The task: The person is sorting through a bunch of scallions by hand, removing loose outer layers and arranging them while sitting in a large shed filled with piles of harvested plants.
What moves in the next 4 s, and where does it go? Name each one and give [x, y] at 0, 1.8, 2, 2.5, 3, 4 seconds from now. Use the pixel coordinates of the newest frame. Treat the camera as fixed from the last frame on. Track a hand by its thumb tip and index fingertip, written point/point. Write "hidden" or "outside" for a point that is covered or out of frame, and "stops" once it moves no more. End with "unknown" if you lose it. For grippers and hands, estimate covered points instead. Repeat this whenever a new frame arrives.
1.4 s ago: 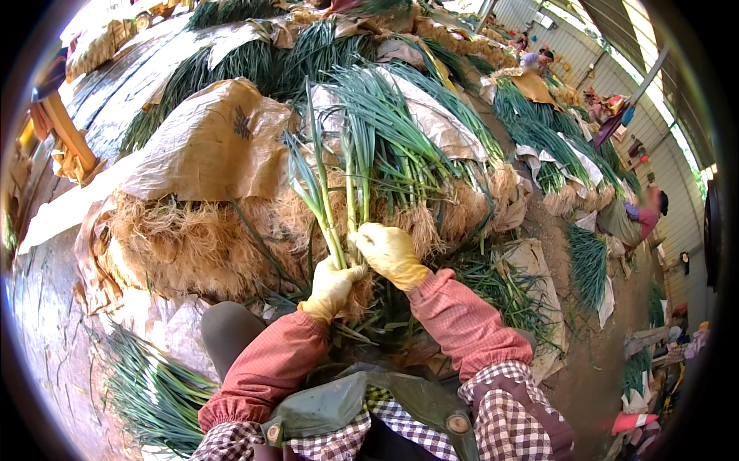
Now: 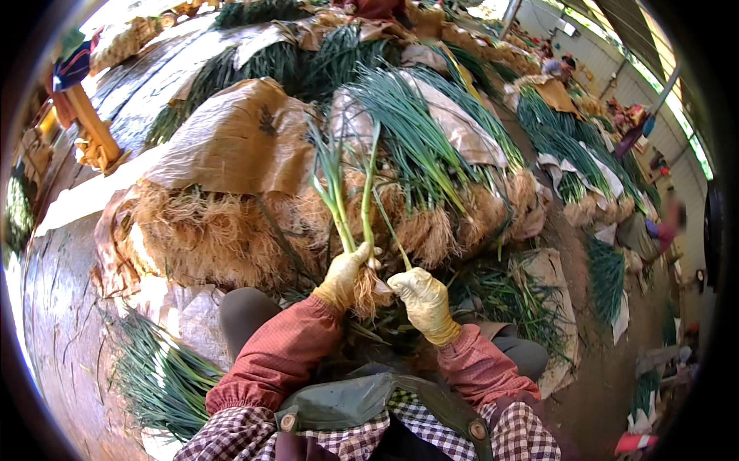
bunch of scallions: [344, 207] [370, 210] [361, 210] [360, 215] [381, 212] [374, 208]
left hand: [365, 244]/[377, 251] [386, 274]/[380, 279] [386, 278]/[382, 281] [384, 269]/[382, 260] [382, 279]/[382, 272] [390, 277]/[391, 279]
right hand: [396, 286]/[395, 284] [404, 311]/[407, 311] [452, 232]/[461, 226] [381, 239]/[387, 236] [393, 238]/[398, 239] [399, 257]/[395, 257]

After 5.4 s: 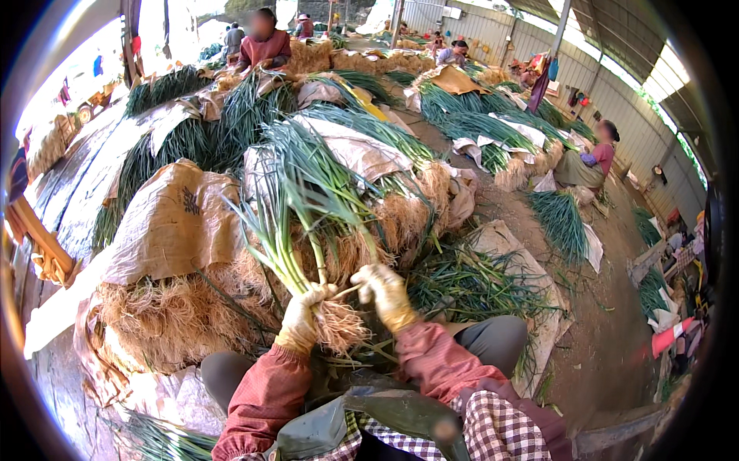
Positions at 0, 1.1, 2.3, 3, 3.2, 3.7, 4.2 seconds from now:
bunch of scallions: [286, 240] [307, 256] [276, 243] [282, 252] [274, 252] [286, 264] [301, 247]
single scallion: hidden hidden hidden [346, 185] [333, 172] [320, 242] hidden
left hand: [322, 294]/[324, 291] [335, 319]/[338, 312] [302, 310]/[299, 300] [323, 302]/[325, 297] [321, 303]/[318, 297] [325, 304]/[325, 300] [339, 311]/[336, 303]
right hand: [368, 271]/[360, 278] [335, 273]/[330, 280] [417, 254]/[413, 259] [373, 211]/[380, 204] [359, 199]/[365, 204] [328, 269]/[323, 275] [332, 296]/[341, 299]

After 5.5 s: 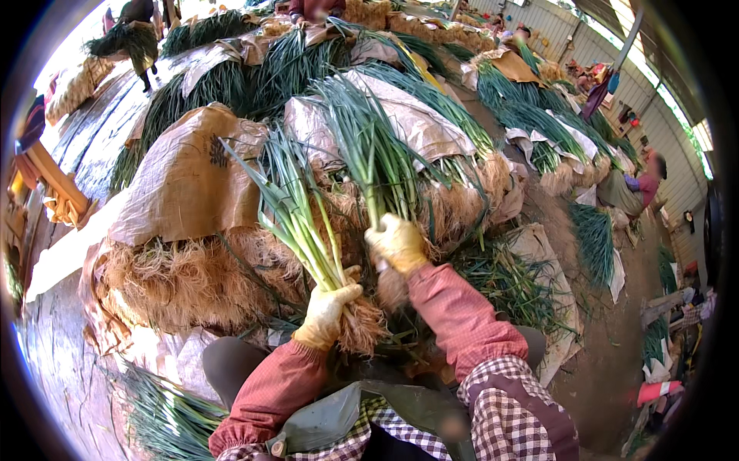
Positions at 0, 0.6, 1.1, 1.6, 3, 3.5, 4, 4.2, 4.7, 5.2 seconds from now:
bunch of scallions: [309, 230] [315, 234] [320, 234] [323, 235] [339, 247] [325, 240] [328, 233] [323, 247] [331, 240] [319, 242]
left hand: [359, 290]/[358, 273] [348, 290]/[347, 282] [352, 297]/[349, 289] [353, 306]/[357, 296] [372, 323]/[369, 313] [371, 314]/[375, 307] [375, 300]/[374, 295] [369, 303]/[371, 297] [367, 308]/[368, 297] [367, 302]/[368, 293]
right hand: [371, 230]/[379, 230] [380, 217]/[389, 219] [356, 235]/[356, 237] [362, 230]/[342, 236] [383, 126]/[382, 122] [499, 124]/[504, 126] [380, 272]/[378, 273] [398, 250]/[394, 257] [407, 243]/[413, 240] [365, 270]/[359, 274]

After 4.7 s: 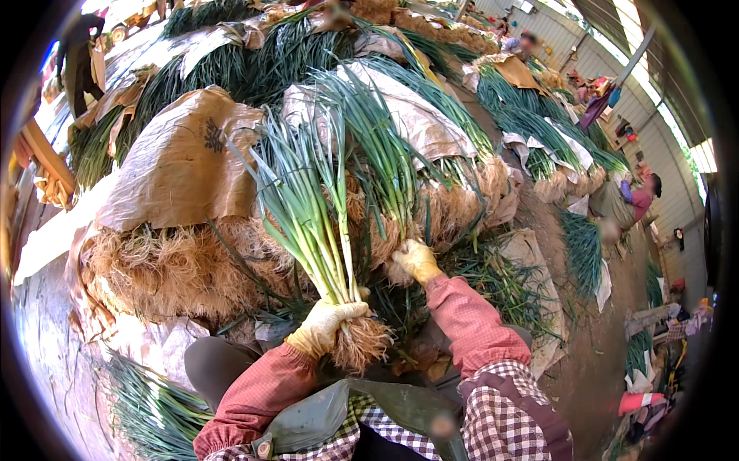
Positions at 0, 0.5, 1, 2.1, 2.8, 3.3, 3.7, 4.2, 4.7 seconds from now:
left hand: [356, 306]/[356, 294] [355, 299]/[357, 290] [351, 309]/[350, 297] [360, 308]/[364, 300] [361, 318]/[361, 309] [362, 318]/[364, 308] [352, 314]/[348, 305] stops
right hand: [395, 241]/[401, 237] [354, 267]/[347, 271] [358, 232]/[362, 236] [358, 271]/[356, 264] [348, 111]/[352, 111] [363, 257]/[358, 261] [363, 273]/[366, 278] [367, 257]/[366, 268] [382, 249]/[378, 258]

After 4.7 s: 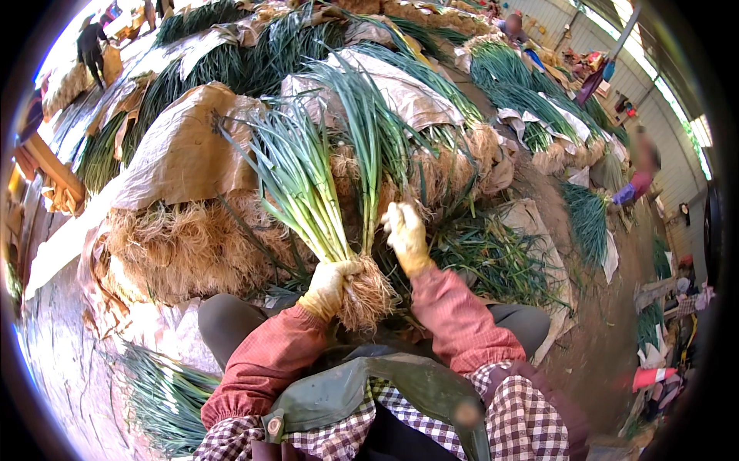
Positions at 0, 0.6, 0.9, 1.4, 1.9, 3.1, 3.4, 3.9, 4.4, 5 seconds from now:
bunch of scallions: [318, 210] [315, 204] [314, 210] [313, 213] [318, 209] [310, 215] [310, 214] [315, 208] [301, 209] [304, 194]
left hand: [357, 267]/[356, 262] [353, 260]/[351, 254] [358, 266]/[356, 263] [353, 268]/[353, 264] [360, 267]/[359, 262] [345, 261]/[350, 257] [347, 262]/[351, 257] [343, 267]/[343, 260] [334, 264]/[343, 257] [331, 250]/[349, 234]
right hand: [382, 209]/[380, 220] [361, 257]/[352, 258] [375, 215]/[371, 223] [353, 265]/[348, 270] [363, 222]/[371, 233] [364, 219]/[351, 223] [361, 270]/[358, 267] [346, 247]/[345, 246] [343, 215]/[328, 228] [467, 215]/[456, 213]

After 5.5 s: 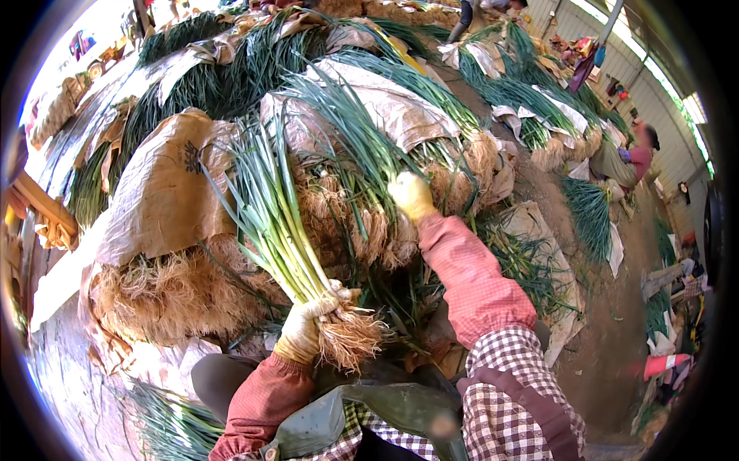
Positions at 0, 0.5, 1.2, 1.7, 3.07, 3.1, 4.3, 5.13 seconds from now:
bunch of scallions: [283, 244] [278, 247] [288, 251] [288, 257] [300, 252] [305, 252] [293, 256] [294, 253]
left hand: [334, 299]/[336, 284] [330, 304]/[331, 289] [332, 301]/[342, 285] [324, 316]/[337, 298] [350, 308]/[354, 298] [356, 309]/[359, 297] [341, 310]/[344, 303] [335, 308]/[341, 296]
right hand: [389, 185]/[392, 188] [414, 253]/[405, 262] [353, 244]/[342, 246] [331, 225]/[310, 233] [381, 245]/[379, 248] [380, 247]/[379, 250] [323, 259]/[330, 253] [385, 216]/[374, 222]

